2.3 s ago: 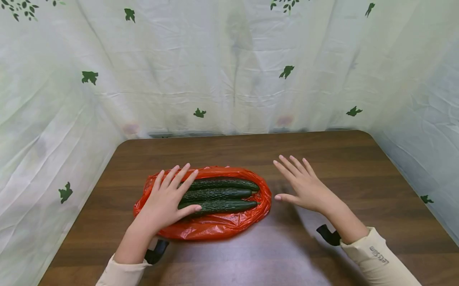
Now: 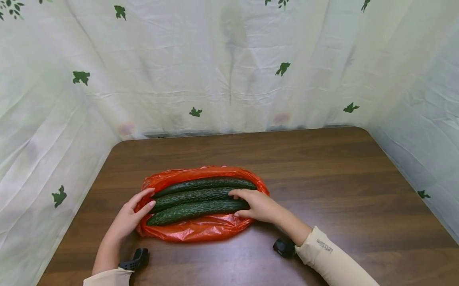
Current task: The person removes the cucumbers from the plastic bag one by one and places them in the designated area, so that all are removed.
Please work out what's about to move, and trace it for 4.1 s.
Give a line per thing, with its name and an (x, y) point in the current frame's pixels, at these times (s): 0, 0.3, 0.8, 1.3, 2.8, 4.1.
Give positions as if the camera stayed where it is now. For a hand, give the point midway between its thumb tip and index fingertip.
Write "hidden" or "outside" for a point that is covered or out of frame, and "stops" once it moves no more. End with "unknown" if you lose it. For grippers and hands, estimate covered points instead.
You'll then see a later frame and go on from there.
green cucumber: (200, 209) (200, 209) (200, 209) (202, 207) (223, 185) (316, 162)
right hand: (224, 204) (223, 206) (223, 207) (227, 204) (264, 179) (346, 163)

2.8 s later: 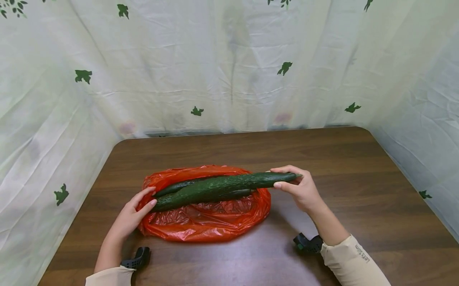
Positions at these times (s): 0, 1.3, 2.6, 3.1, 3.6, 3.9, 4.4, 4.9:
green cucumber: (225, 184) (318, 161) (316, 165) (313, 165) stops
right hand: (266, 178) (348, 162) (342, 164) (336, 166) (332, 162) (319, 157) (289, 159) (253, 171)

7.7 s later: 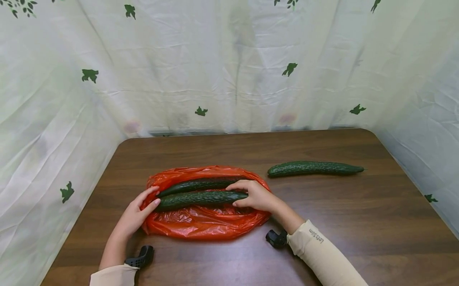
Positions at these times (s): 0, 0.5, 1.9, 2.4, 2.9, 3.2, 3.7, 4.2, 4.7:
green cucumber: (206, 198) (206, 195) (246, 178) (285, 174) (314, 176) (323, 176) (324, 179) (325, 183) (321, 183)
right hand: (223, 197) (226, 194) (276, 183) (311, 181) (339, 183) (348, 184) (350, 184) (349, 184) (347, 176)

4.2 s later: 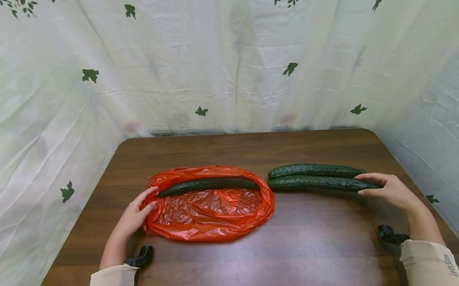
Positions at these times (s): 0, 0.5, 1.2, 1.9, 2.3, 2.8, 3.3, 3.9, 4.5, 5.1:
right hand: (349, 184) (348, 176) (333, 172) (296, 168) (270, 175) (238, 185) (237, 183) (237, 181) (235, 182) (237, 176)

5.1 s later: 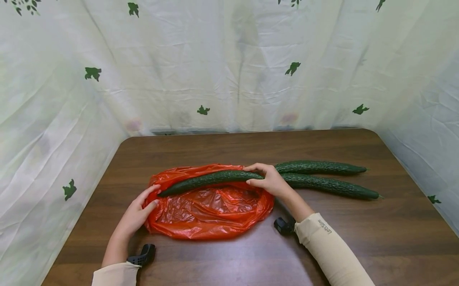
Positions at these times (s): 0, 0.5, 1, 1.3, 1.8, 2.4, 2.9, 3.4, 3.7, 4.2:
long curved green cucumber: (213, 177) (219, 175) (226, 171) (239, 169) (278, 167) (326, 181) (356, 189) (351, 193) (348, 195) hidden
right hand: (239, 175) (242, 171) (254, 169) (271, 167) (313, 171) (366, 188) (399, 198) (388, 200) (382, 201) unknown

